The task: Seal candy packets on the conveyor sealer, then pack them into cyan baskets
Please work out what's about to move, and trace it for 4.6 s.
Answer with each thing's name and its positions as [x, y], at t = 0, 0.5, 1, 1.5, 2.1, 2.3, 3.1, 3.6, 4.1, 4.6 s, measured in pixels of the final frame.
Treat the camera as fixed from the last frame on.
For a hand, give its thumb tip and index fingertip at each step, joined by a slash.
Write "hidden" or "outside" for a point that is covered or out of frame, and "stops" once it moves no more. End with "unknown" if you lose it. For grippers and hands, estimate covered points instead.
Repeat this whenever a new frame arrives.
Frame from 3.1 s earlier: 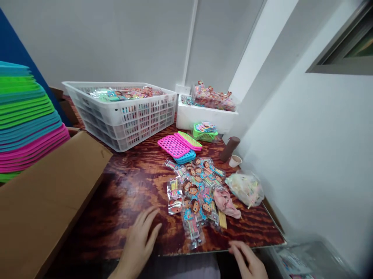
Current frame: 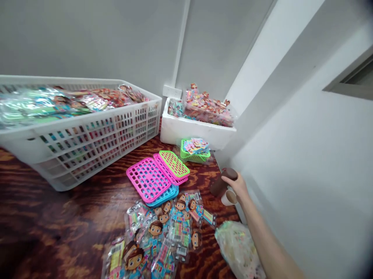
brown thermos bottle: [220, 184] [226, 181] [254, 202] [249, 187] [228, 184] [222, 186] stops
brown thermos cap with strap: [230, 175] [249, 169] [268, 191] [285, 178] [302, 166] [294, 200] [292, 237] [289, 240] [285, 238] [281, 241]
right hand: [222, 176]/[228, 171] [229, 177]/[234, 171] [255, 197]/[246, 182] [258, 186]/[249, 185] [296, 179]/[283, 172] [295, 207]/[280, 201] [294, 239]/[280, 233] [291, 241]/[278, 235] [287, 239]/[274, 234] [283, 241]/[272, 236]

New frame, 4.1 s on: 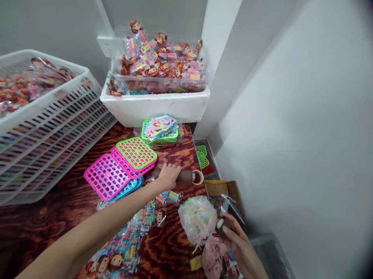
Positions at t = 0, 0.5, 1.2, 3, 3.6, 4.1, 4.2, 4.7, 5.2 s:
brown thermos bottle: [179, 176] [179, 176] [192, 184] [171, 170] [185, 158] [187, 158] [187, 158] [187, 158] hidden
brown thermos cap with strap: [223, 226] [222, 226] [214, 186] [172, 162] [187, 150] [187, 152] [187, 152] [187, 152] hidden
stack of pink, green and blue basket lids: [121, 168] [121, 168] [121, 168] [121, 168] [125, 170] [128, 166] [125, 168] [71, 224] [27, 234]
left hand: [172, 181]/[179, 171] [173, 182]/[179, 172] [188, 199]/[197, 181] [166, 182]/[165, 162] [104, 182]/[101, 184] [109, 178]/[110, 176] [108, 179]/[108, 175] [47, 243]/[60, 235] [28, 244]/[27, 243]
right hand: [225, 226]/[223, 215] [224, 226]/[222, 215] [215, 197]/[214, 175] [168, 155]/[175, 159] [181, 149]/[191, 147] [135, 176]/[131, 160] [132, 174]/[127, 160] [84, 214]/[63, 206] [26, 228]/outside

